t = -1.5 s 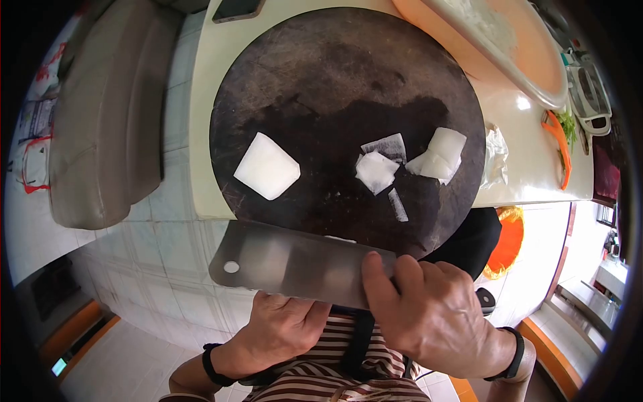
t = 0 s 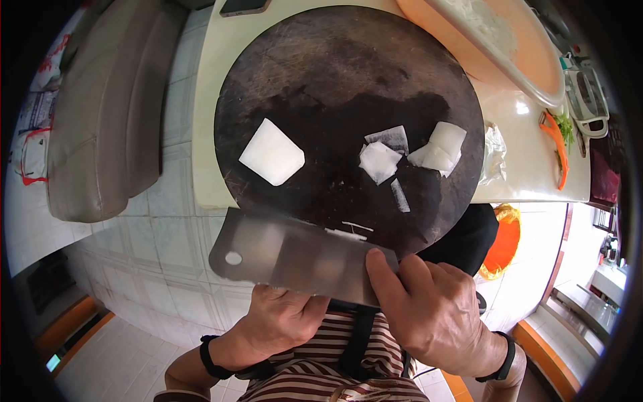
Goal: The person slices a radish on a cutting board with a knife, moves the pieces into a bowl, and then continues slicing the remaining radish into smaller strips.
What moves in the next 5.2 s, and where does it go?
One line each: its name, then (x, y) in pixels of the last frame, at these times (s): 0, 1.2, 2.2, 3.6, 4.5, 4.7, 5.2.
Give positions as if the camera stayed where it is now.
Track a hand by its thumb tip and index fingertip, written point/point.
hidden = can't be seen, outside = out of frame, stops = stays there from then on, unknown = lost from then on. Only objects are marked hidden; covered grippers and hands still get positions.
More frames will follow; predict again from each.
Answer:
right hand: (393, 296)/(384, 258) (394, 308)/(383, 267) (391, 310)/(385, 271) (386, 313)/(382, 276) (384, 306)/(372, 265) (384, 318)/(380, 281) (383, 317)/(378, 279)

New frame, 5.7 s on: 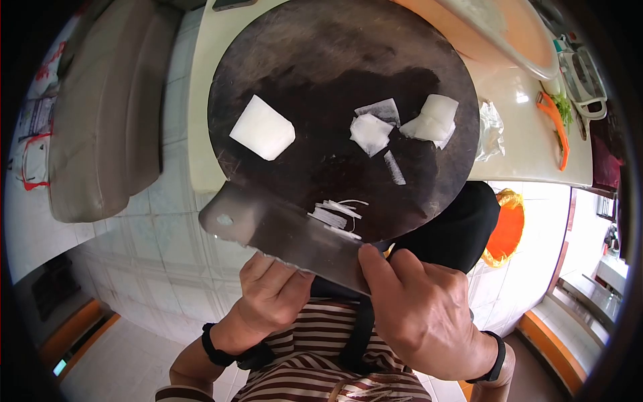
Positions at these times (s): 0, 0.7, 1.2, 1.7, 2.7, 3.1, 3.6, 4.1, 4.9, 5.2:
steel cleaver: (294, 239) (303, 249) (322, 201) (312, 229) (298, 214) (304, 219) (307, 225) (303, 207) (307, 221) (291, 210)
bunch of thin radish strips: (335, 218) (335, 221) (359, 201) (353, 202) stops
left hand: (301, 267)/(315, 254) (295, 267)/(310, 256) (318, 230)/(325, 219) (311, 252)/(318, 240) (312, 248)/(321, 239) (311, 246)/(320, 239) (308, 248)/(317, 237) (313, 243)/(322, 229) stops
right hand: (382, 294)/(374, 252) (388, 302)/(381, 260) (408, 263)/(410, 250) (409, 285)/(399, 239) (392, 269)/(379, 232) (393, 276)/(390, 243) (396, 286)/(394, 253) (396, 275)/(391, 250) (397, 286)/(399, 267) (388, 265)/(391, 257)

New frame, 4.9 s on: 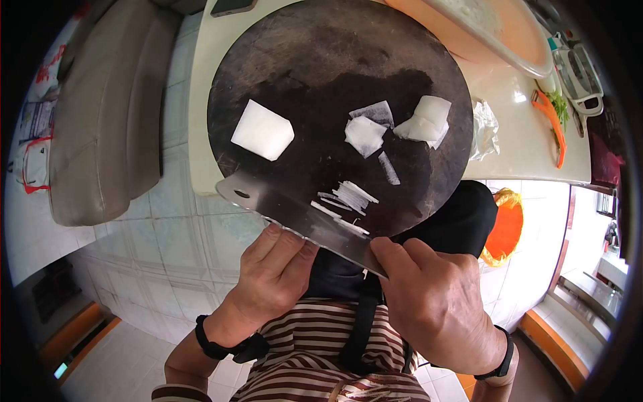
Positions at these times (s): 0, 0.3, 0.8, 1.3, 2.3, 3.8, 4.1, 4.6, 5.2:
steel cleaver: (303, 221) (287, 210) (302, 213) (326, 181) (420, 204) (383, 264) (380, 271) (444, 254) (430, 226)
bunch of thin radish strips: (347, 204) (347, 204) (347, 204) (347, 204) (347, 204) (334, 214) (321, 218) (302, 212) hidden
left hand: (309, 243)/(314, 233) (310, 241)/(316, 230) (301, 242)/(313, 230) (312, 235)/(317, 221) (268, 225)/(288, 190) (288, 223)/(288, 175) (337, 242)/(311, 177) (313, 218)/(309, 174) (340, 213)/(344, 193)
right hand: (393, 283)/(394, 265) (383, 263)/(385, 255) (394, 274)/(395, 258) (383, 254)/(391, 252) (434, 269)/(429, 281) (402, 322)/(399, 330) (396, 335)/(397, 340) (442, 324)/(448, 331) (455, 293)/(462, 300)

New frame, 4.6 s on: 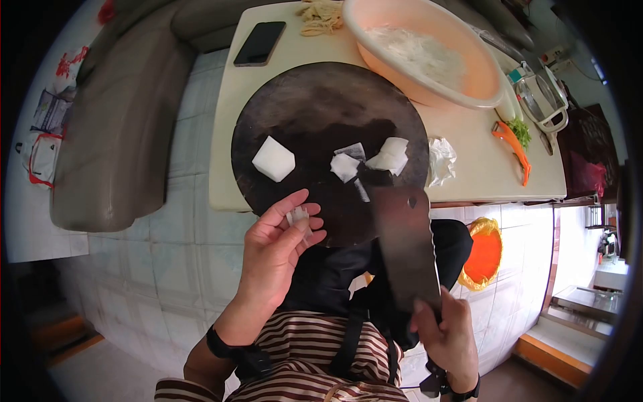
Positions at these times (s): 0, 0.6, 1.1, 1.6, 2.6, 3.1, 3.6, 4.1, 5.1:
steel cleaver: (407, 249) (392, 227) (384, 238) (360, 230) (359, 244) (340, 278) (429, 250) (457, 253) (445, 253)
bunch of thin radish strips: (298, 218) hidden hidden hidden (282, 272) (282, 273) (282, 263) (187, 166) hidden
narrow translucent radish sliver: (362, 190) (354, 193) (338, 209) (338, 211) (330, 219) (297, 233) (299, 243) hidden hidden
left hand: (307, 218)/(305, 190) (326, 218)/(328, 203) (327, 222)/(336, 208) (326, 222)/(335, 211) (285, 252)/(295, 246) (281, 246)/(292, 242) (283, 249)/(285, 236) (203, 114)/(212, 90) (416, 33)/(410, 27)
right hand: (413, 308)/(420, 315) (419, 278)/(426, 283) (409, 296)/(419, 296) (390, 292)/(400, 291) (395, 303)/(402, 303) (373, 325)/(382, 326) (433, 298)/(429, 306) (451, 287)/(444, 298) (449, 281)/(439, 300)

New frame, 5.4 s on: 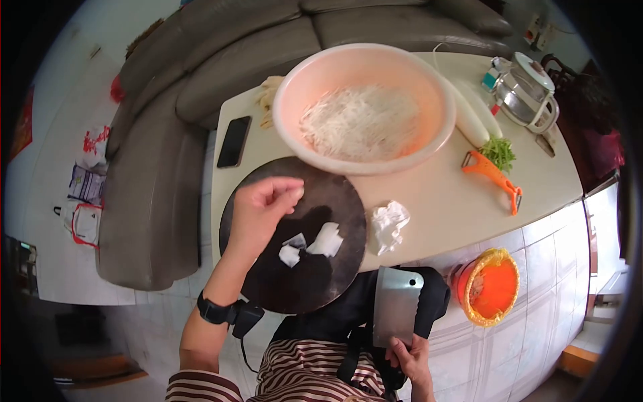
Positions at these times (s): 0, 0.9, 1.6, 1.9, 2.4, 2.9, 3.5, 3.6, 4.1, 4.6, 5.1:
steel cleaver: (397, 308) (378, 312) (277, 310) (270, 311) (267, 309) (259, 306) (253, 303) stops
white radish slice: (289, 255) (275, 277) (278, 288) (279, 293) (280, 295) (281, 296) (282, 297) (280, 297) stops
left hand: (294, 193)/(296, 183) (272, 280)/(272, 266) (259, 313)/(263, 308) (265, 321)/(265, 314) (262, 322)/(265, 317) (261, 324)/(266, 318) (262, 326)/(265, 319) (261, 325)/(265, 317) (260, 322)/(260, 318) stops
right hand: (392, 338)/(390, 349) (371, 345)/(371, 356) (315, 348)/(309, 327) (309, 346)/(303, 322) (305, 342)/(296, 315) (297, 336)/(290, 311) (288, 334)/(285, 313) (287, 332)/(284, 312) (286, 336)/(282, 313) stops

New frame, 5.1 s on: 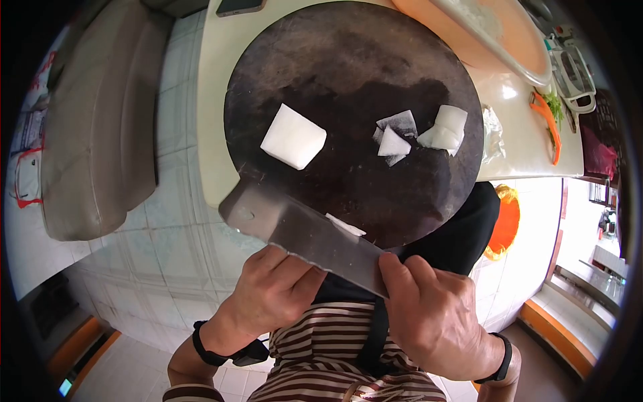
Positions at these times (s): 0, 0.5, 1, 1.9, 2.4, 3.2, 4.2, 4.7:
steel cleaver: (309, 235) (303, 227) (316, 210) (314, 231) (313, 222) (320, 237) (299, 218) (377, 176)
white radish slice: (346, 225) (345, 225) (348, 217) (344, 230) (347, 228) (346, 241) (332, 230) (353, 224)
left hand: (314, 271)/(317, 264) (315, 266)/(323, 256) (316, 256)/(325, 241) (310, 269)/(320, 252) (308, 266)/(322, 246) (310, 268)/(321, 249) (314, 265)/(325, 245) (324, 249)/(338, 215)
right hand: (395, 298)/(394, 263) (395, 294)/(396, 265) (390, 281)/(395, 261) (386, 291)/(386, 269) (392, 288)/(397, 275) (389, 295)/(390, 280) (370, 272)/(379, 270) (409, 268)/(416, 267)

